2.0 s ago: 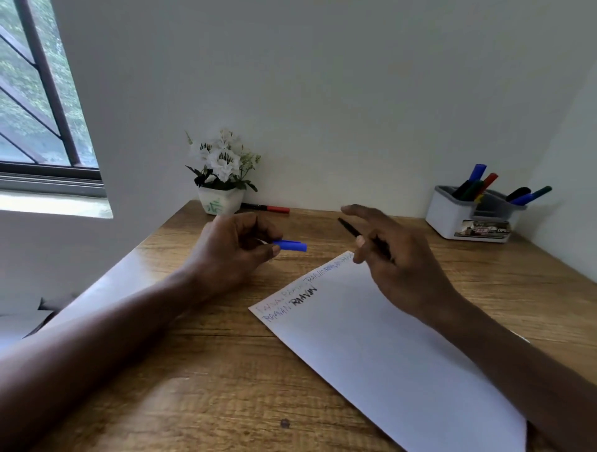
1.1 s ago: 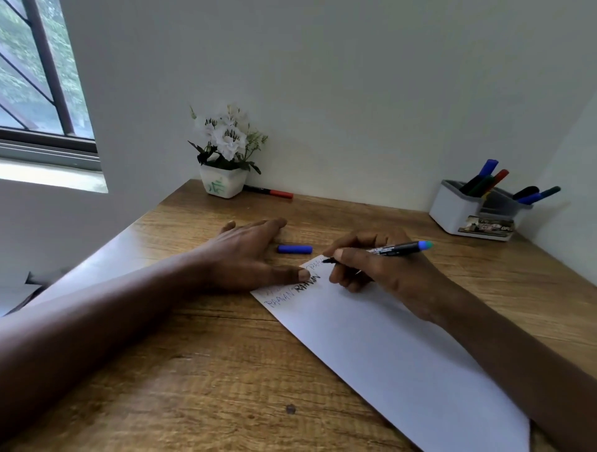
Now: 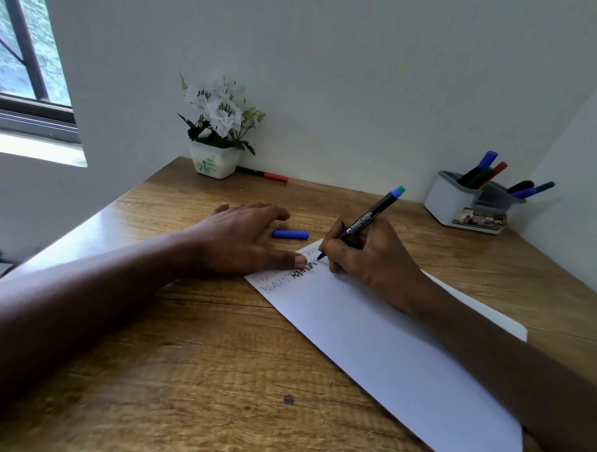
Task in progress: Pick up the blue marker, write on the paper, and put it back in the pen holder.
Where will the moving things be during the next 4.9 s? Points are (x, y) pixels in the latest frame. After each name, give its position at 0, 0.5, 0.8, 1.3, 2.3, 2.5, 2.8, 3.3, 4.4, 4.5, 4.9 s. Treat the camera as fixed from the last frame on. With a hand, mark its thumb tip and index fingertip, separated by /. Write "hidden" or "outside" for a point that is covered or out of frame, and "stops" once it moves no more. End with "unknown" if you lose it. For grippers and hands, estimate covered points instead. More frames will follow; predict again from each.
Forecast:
blue marker with black barrel: (363, 222) (365, 219) (365, 219) (371, 216) (370, 216) (373, 215) (373, 213) (388, 220) (373, 228) (374, 225) (366, 228)
blue marker cap: (291, 234) (291, 234) (291, 234) (291, 234) (291, 234) (291, 234) (291, 234) (295, 234) (308, 219) (310, 218) (315, 231)
left hand: (306, 259)/(293, 213) (306, 259)/(293, 218) (306, 259)/(293, 217) (307, 260)/(292, 220) (306, 259)/(294, 221) (306, 259)/(294, 220) (307, 259)/(294, 220) (293, 234)/(293, 216) (300, 222)/(311, 213) (301, 221)/(310, 212) (303, 235)/(310, 229)
right hand: (325, 241)/(328, 251) (326, 236)/(330, 250) (327, 237)/(330, 248) (333, 232)/(336, 248) (335, 232)/(335, 245) (336, 231)/(336, 243) (337, 231)/(339, 243) (355, 217)/(336, 220) (352, 218)/(344, 218) (347, 218)/(352, 218) (336, 223)/(343, 229)

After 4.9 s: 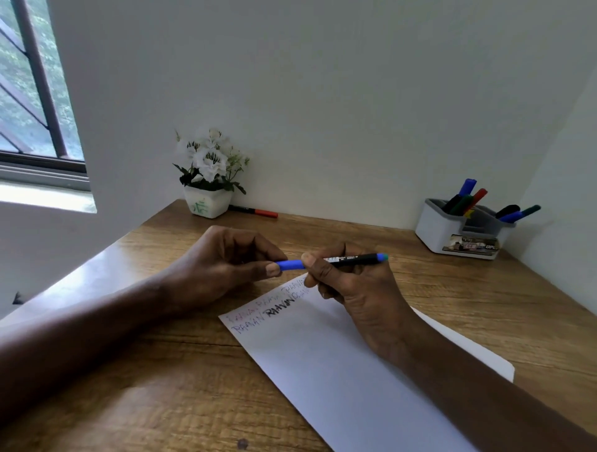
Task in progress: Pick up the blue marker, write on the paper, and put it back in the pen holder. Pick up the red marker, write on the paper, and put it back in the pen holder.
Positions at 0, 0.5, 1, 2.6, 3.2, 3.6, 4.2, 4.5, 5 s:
blue marker with black barrel: (339, 261) (337, 263) (338, 244) (498, 211) stops
blue marker cap: (290, 266) (290, 268) (350, 206) (505, 206) stops
red marker with black barrel: (249, 210) (249, 210) (249, 210) (249, 210) (249, 210) (245, 209) (347, 223) (345, 241) (309, 253)
red marker cap: (267, 213) (267, 213) (267, 213) (267, 213) (267, 213) (276, 220) (299, 236) (295, 239) (268, 262)
left hand: (276, 270)/(284, 264) (272, 274)/(280, 266) (285, 291)/(299, 268) (297, 295)/(318, 276) (293, 291)/(313, 267) (293, 293)/(312, 266) (287, 281)/(306, 252) (279, 257)/(281, 212) (287, 269)/(289, 256)
right hand: (304, 258)/(309, 264) (298, 260)/(303, 269) (351, 212)/(338, 214) (522, 204)/(519, 177) (292, 213)/(288, 204) (256, 209)/(249, 201) (309, 229)/(319, 227) (314, 237)/(310, 244) (311, 238)/(303, 257)

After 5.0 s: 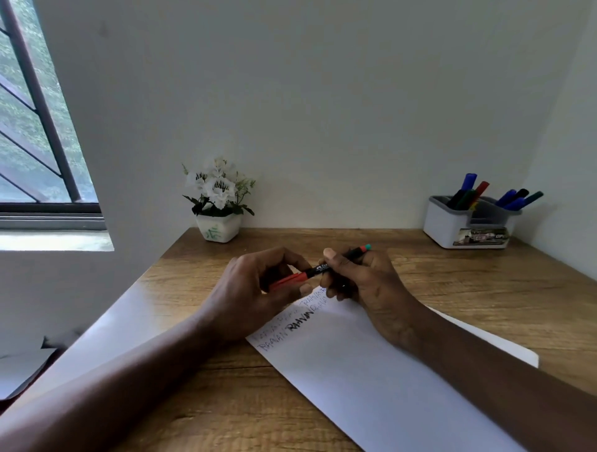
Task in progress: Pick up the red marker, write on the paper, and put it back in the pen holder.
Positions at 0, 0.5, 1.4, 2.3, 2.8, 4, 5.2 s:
red marker with black barrel: (326, 266) (327, 265) (359, 258) (348, 255) (346, 254) (350, 253) (356, 249)
red marker cap: (288, 280) (295, 274) hidden (275, 289) stops
left hand: (308, 284)/(308, 271) (298, 274)/(316, 273) (289, 290)/(286, 281) (297, 312)/(284, 263) (298, 309)/(286, 264) stops
right hand: (326, 251)/(321, 270) (324, 251)/(323, 272) (352, 244)/(345, 250) (330, 277)/(331, 289) (328, 277)/(330, 288) (330, 274)/(330, 281) (336, 268)/(339, 278)

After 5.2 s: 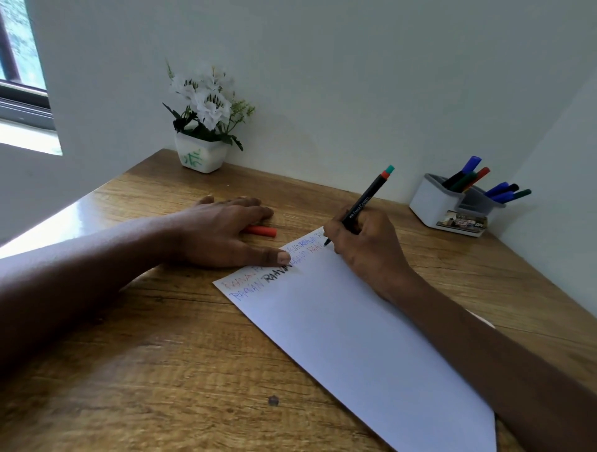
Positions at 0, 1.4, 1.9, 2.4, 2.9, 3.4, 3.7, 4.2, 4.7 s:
red marker with black barrel: (360, 204) (388, 203) (368, 218) (348, 226) (350, 229) (372, 214) (370, 189) (513, 153) (516, 160)
red marker cap: (262, 231) (269, 232) (276, 207) (293, 221) (304, 231) (311, 206) (356, 161) (574, 127) (541, 136)
left hand: (288, 255)/(275, 212) (273, 221)/(273, 215) (271, 209)/(278, 212) (288, 222)/(299, 223) (302, 228)/(303, 239) (309, 214)/(318, 212) (313, 243)/(313, 226) (307, 254)/(322, 239) (307, 257)/(326, 239)
right hand: (330, 221)/(330, 233) (351, 209)/(341, 214) (342, 205)/(326, 204) (321, 218)/(318, 222) (316, 222)/(331, 235) (347, 189)/(328, 204) (411, 159)/(351, 163) (523, 145)/(538, 142) (528, 152)/(540, 124)

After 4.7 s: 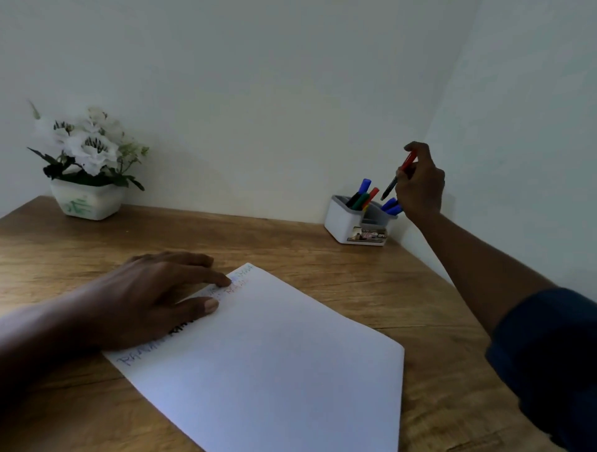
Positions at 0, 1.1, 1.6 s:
red marker with black barrel: (396, 179) (399, 198) (399, 198)
red marker cap: (409, 159) (404, 194) (404, 194)
white sheet of paper: (275, 365) (283, 382) (249, 326)
left hand: (212, 302)/(236, 276) (216, 321)/(195, 296) (218, 338)/(214, 276)
right hand: (404, 172)/(408, 150) (275, 332)/(259, 299) (260, 317)/(269, 270)

